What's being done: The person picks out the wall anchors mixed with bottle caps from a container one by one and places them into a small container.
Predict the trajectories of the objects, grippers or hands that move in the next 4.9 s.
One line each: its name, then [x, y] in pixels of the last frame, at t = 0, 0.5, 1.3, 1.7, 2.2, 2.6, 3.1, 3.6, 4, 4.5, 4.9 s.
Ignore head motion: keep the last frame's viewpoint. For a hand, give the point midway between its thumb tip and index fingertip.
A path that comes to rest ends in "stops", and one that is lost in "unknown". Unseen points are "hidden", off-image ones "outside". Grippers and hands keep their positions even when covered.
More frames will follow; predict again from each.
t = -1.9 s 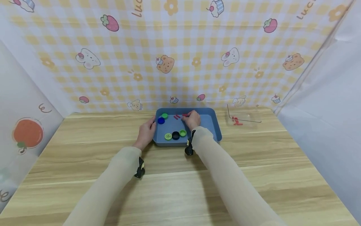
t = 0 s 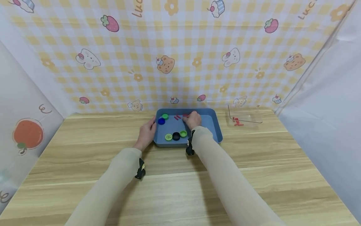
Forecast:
small red wall anchor: [185, 117] [186, 117] [187, 115] [190, 112] [194, 110] [202, 110] [211, 110] [225, 110] [238, 111] [246, 113] [249, 114]
right hand: [183, 120] [183, 120] [185, 116] [186, 113] [191, 111] [198, 111] [208, 111] [222, 110] [235, 111] [243, 113] [246, 114]

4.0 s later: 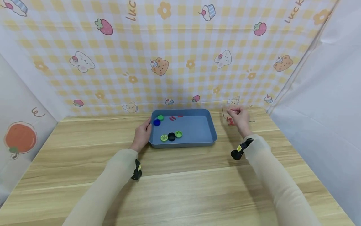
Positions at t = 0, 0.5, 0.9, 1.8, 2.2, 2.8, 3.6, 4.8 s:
small red wall anchor: [231, 110] [239, 112] [241, 113] [243, 116] [243, 116] [238, 126] stops
right hand: [228, 111] [236, 112] [239, 113] [241, 116] [241, 117] [239, 115] [199, 108] [178, 117]

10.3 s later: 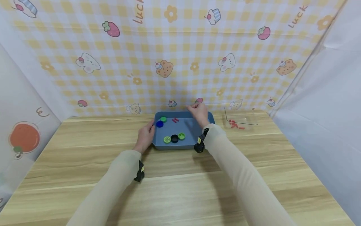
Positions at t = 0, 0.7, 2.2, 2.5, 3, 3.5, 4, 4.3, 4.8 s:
small red wall anchor: [191, 107] [199, 103] [234, 109] [237, 111] [238, 115] [237, 119] hidden hidden hidden
right hand: [187, 110] [198, 105] [234, 110] [236, 113] [238, 117] [238, 120] [233, 113] [220, 106] [192, 110]

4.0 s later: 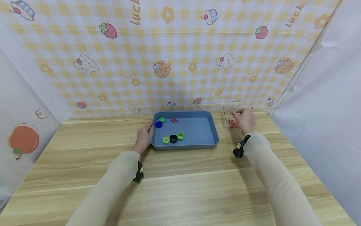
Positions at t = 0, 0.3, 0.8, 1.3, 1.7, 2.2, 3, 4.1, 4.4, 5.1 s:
right hand: [232, 113] [218, 106] [190, 110] [180, 116] [177, 120] [174, 121] [173, 121] [175, 123] stops

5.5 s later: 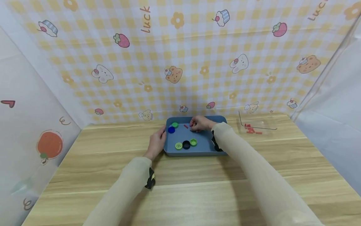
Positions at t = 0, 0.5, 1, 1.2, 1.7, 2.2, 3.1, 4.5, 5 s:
small red wall anchor: [191, 127] [192, 126] [196, 118] [200, 114] [224, 108] [244, 113] [247, 120] hidden hidden
right hand: [189, 129] [189, 128] [193, 119] [198, 115] [221, 109] [243, 112] [247, 118] [195, 113] [188, 118]

